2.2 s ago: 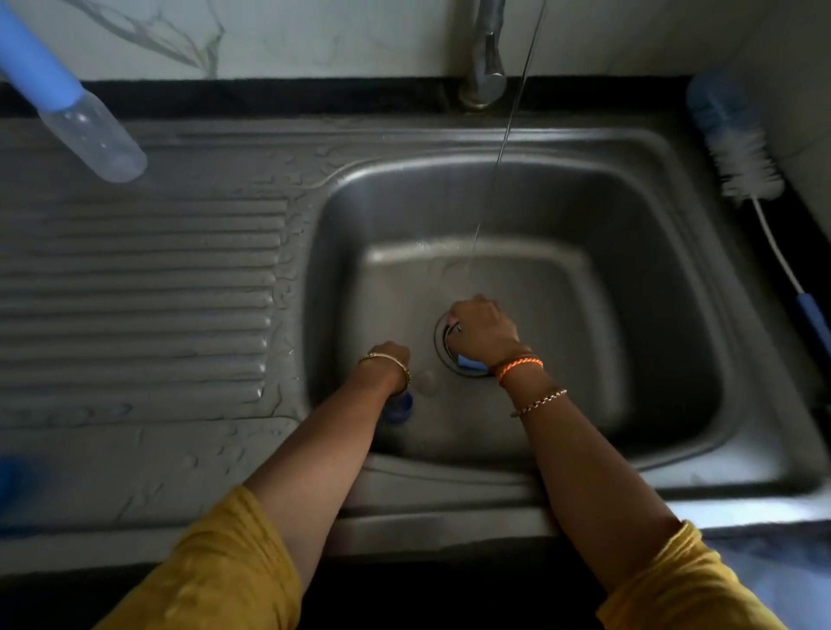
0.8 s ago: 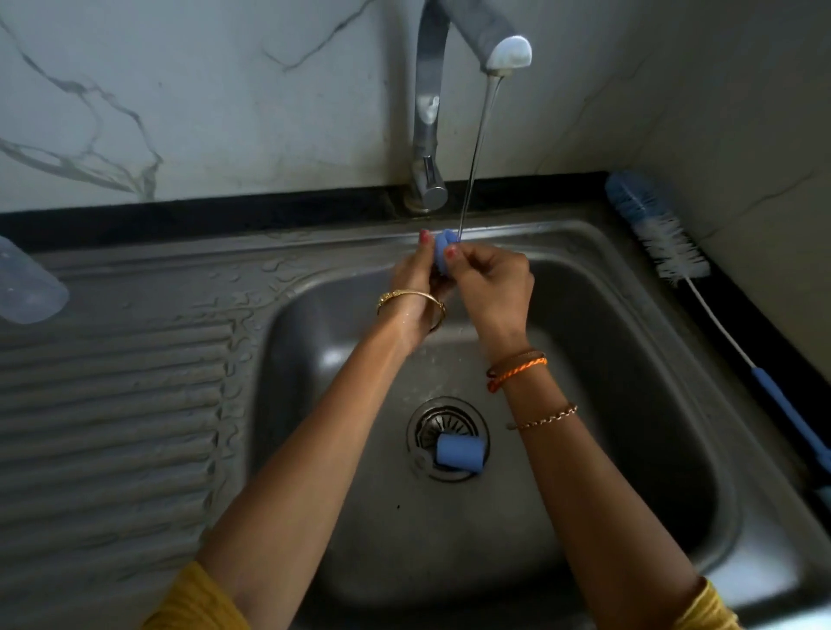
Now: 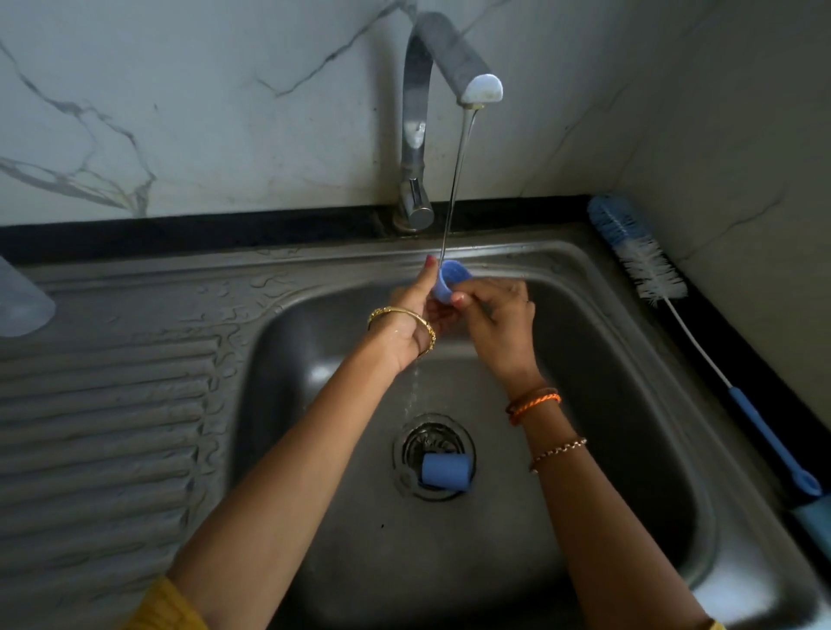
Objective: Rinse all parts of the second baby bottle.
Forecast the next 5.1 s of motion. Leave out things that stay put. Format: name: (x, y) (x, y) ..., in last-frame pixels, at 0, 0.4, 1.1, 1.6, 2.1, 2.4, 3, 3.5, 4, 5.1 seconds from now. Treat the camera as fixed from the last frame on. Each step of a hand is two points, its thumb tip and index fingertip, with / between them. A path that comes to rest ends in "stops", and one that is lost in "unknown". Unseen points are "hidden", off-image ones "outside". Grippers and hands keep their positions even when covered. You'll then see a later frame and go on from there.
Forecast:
blue bottle collar ring: (452, 279) (432, 272) (447, 283) (448, 256) (440, 264) (424, 267) (443, 268) (436, 251) (437, 267) (439, 217)
left hand: (434, 259)/(458, 279) (423, 254)/(428, 260) (435, 269)/(437, 269) (433, 251)/(447, 248) (424, 232)/(451, 263) (415, 244)/(428, 256) (431, 256)/(441, 254) (427, 274)/(427, 248) (425, 286)/(420, 287) (389, 282)/(397, 273)
right hand: (453, 292)/(448, 292) (450, 254)/(442, 254) (456, 283)/(459, 268) (446, 271)/(437, 265) (455, 260)/(452, 260) (438, 237)/(429, 239) (450, 252)/(441, 248) (426, 250)/(437, 217) (436, 243)/(428, 237) (447, 200)/(407, 213)

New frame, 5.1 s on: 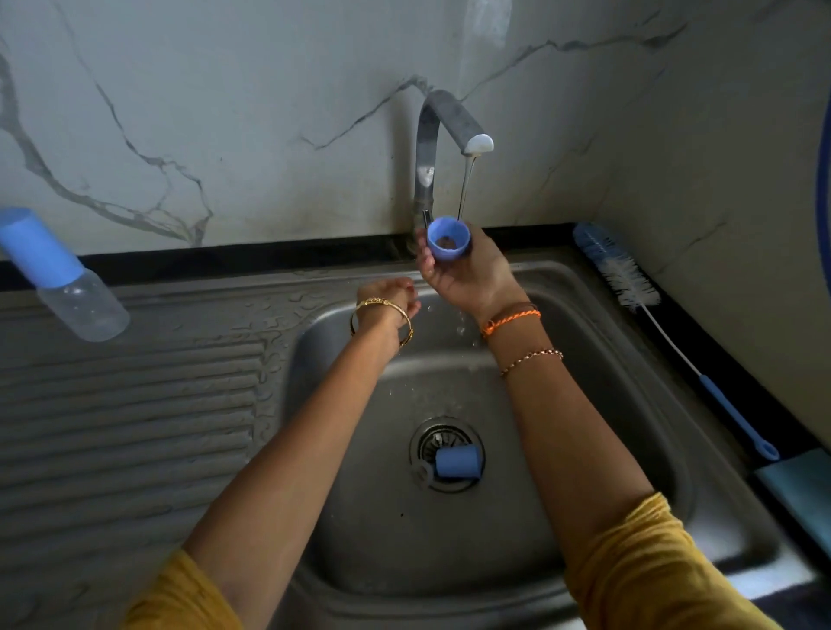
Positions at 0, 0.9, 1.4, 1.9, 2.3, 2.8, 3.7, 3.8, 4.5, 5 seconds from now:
blue bottle collar ring: (448, 238) (449, 329) (468, 408) (458, 436) (435, 409) (391, 444) outside outside outside outside
left hand: (407, 293)/(414, 284) (420, 356)/(423, 344) (411, 415)/(413, 418) (385, 383)/(378, 348) (411, 383)/(414, 397) (377, 432)/(373, 420) outside outside outside outside
right hand: (453, 225)/(423, 235) (438, 332)/(435, 307) (458, 410)/(461, 393) (457, 447)/(460, 419) (423, 427)/(432, 375) (374, 475)/(396, 424) outside outside outside outside

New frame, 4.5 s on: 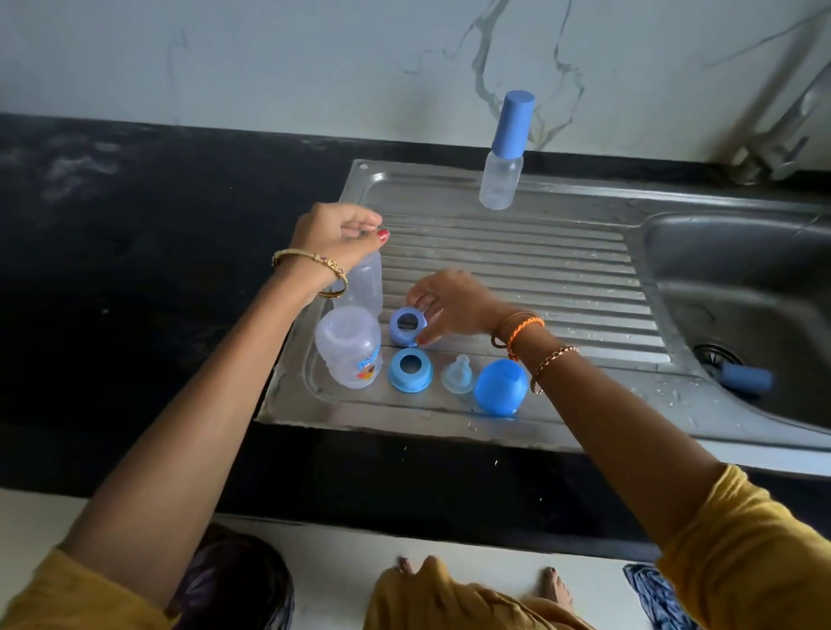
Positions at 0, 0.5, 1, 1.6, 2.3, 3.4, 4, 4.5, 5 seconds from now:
clear silicone bottle nipple: (709, 372) (709, 372) (709, 372) (728, 322) (753, 258) (830, 205) outside stops
left hand: (385, 234)/(379, 218) (506, 231)/(510, 217) (744, 355)/(736, 311) (708, 341)/(701, 335) (736, 256)/(725, 236) (806, 202)/(825, 203) (815, 189)/outside (821, 172)/outside (809, 195)/(823, 205)
right hand: (415, 341)/(408, 303) (517, 285)/(525, 246) (758, 351)/(742, 331) (699, 351)/(692, 344) (770, 238)/(758, 244) (815, 213)/(790, 214) outside outside outside/(830, 190)

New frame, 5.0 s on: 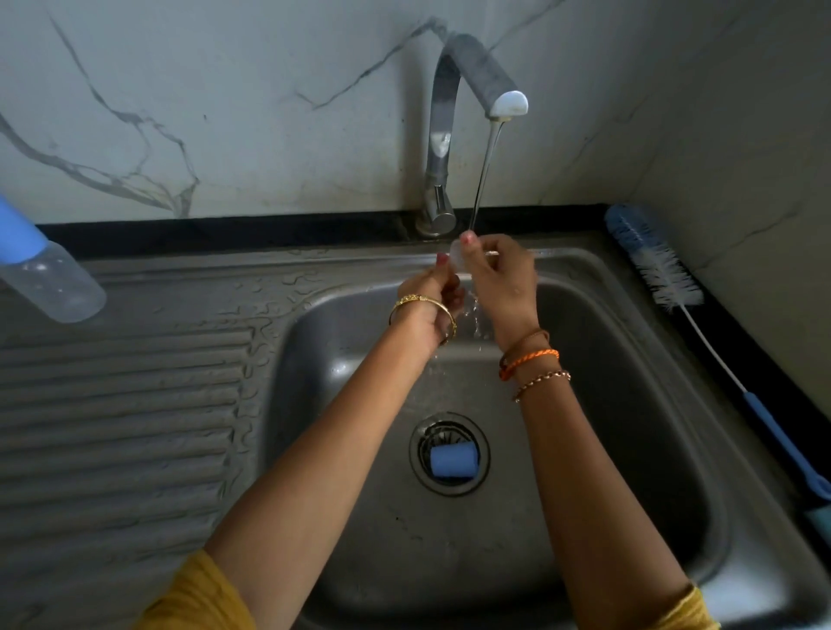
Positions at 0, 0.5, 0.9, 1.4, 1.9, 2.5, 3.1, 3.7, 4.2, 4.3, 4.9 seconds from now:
clear silicone bottle nipple: (460, 255) (469, 265) (456, 243) (467, 279) (456, 303) (498, 299) (470, 453) (415, 471) outside outside outside
left hand: (450, 256)/(458, 270) (457, 228)/(460, 272) (446, 265)/(445, 249) (456, 269)/(449, 262) (430, 332)/(433, 327) (414, 321)/(416, 312) (394, 459)/(397, 445) (332, 469)/(340, 440) outside outside outside
right hand: (461, 233)/(462, 251) (485, 243)/(461, 259) (449, 256)/(457, 243) (463, 259)/(452, 270) (442, 311)/(453, 275) (497, 297)/(494, 285) (464, 436)/(474, 432) (409, 458)/(407, 442) outside outside outside

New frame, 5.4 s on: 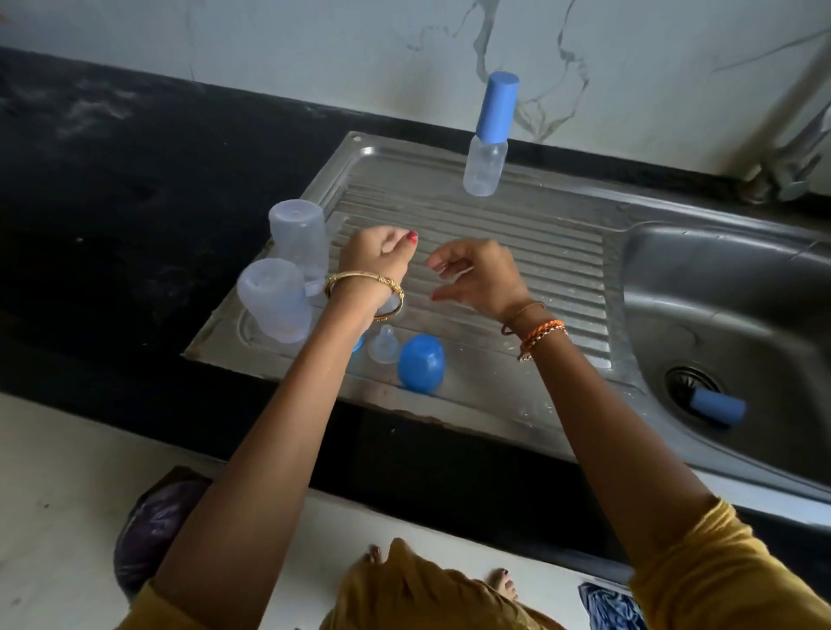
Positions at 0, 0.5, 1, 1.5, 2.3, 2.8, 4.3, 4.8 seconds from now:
blue cylindrical bottle cap: (717, 407) (717, 407) (717, 407) (716, 400) (766, 264) (788, 264) (809, 241) (812, 230)
left hand: (412, 233)/(415, 245) (691, 343)/(689, 324) (717, 364)/(700, 349) (687, 376)/(677, 364) (726, 253)/(743, 259) (766, 247)/(768, 250) (766, 235)/(782, 243) (773, 238)/(792, 245)
right hand: (431, 300)/(430, 266) (708, 352)/(736, 352) (745, 387)/(749, 373) (723, 397)/(731, 383) (763, 260)/(750, 277) (801, 243)/(775, 253) (822, 267)/(814, 258) (798, 234)/(829, 206)

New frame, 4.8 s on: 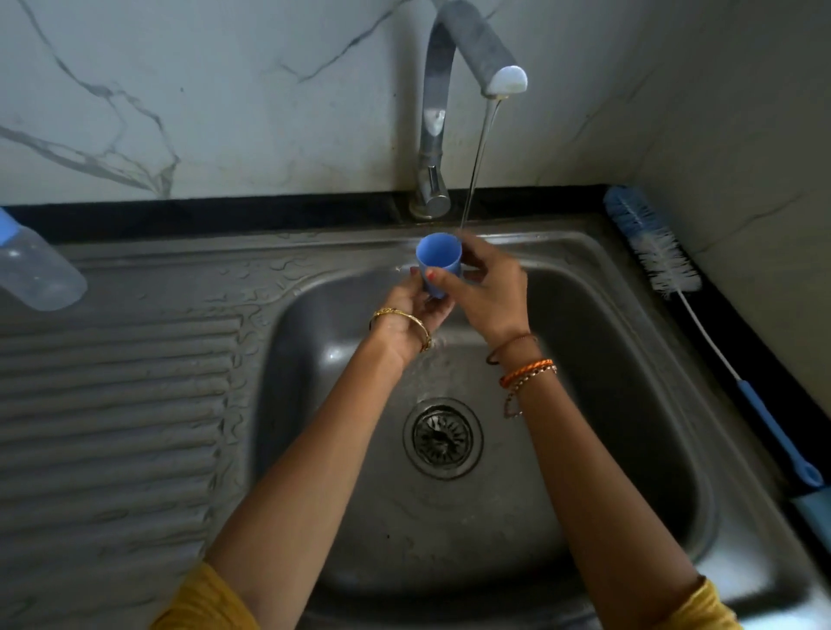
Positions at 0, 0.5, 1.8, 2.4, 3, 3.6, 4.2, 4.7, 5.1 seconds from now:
blue cylindrical bottle cap: (439, 261) (451, 282) (448, 254) (477, 272) (442, 254) (464, 264) (442, 279) (446, 244) (464, 301)
left hand: (427, 268)/(445, 273) (404, 306)/(410, 303) (415, 246)/(439, 258) (468, 246)/(473, 261) (430, 248)/(445, 256) (437, 242)/(439, 253) (438, 313)/(434, 297) (421, 299)/(430, 282) (429, 343)/(433, 332)
right hand: (427, 270)/(453, 225) (438, 285)/(456, 264) (438, 227)/(445, 255) (491, 264)/(467, 264) (430, 239)/(447, 214) (473, 246)/(464, 251) (424, 276)/(459, 249) (436, 253)/(465, 214) (457, 307)/(482, 252)

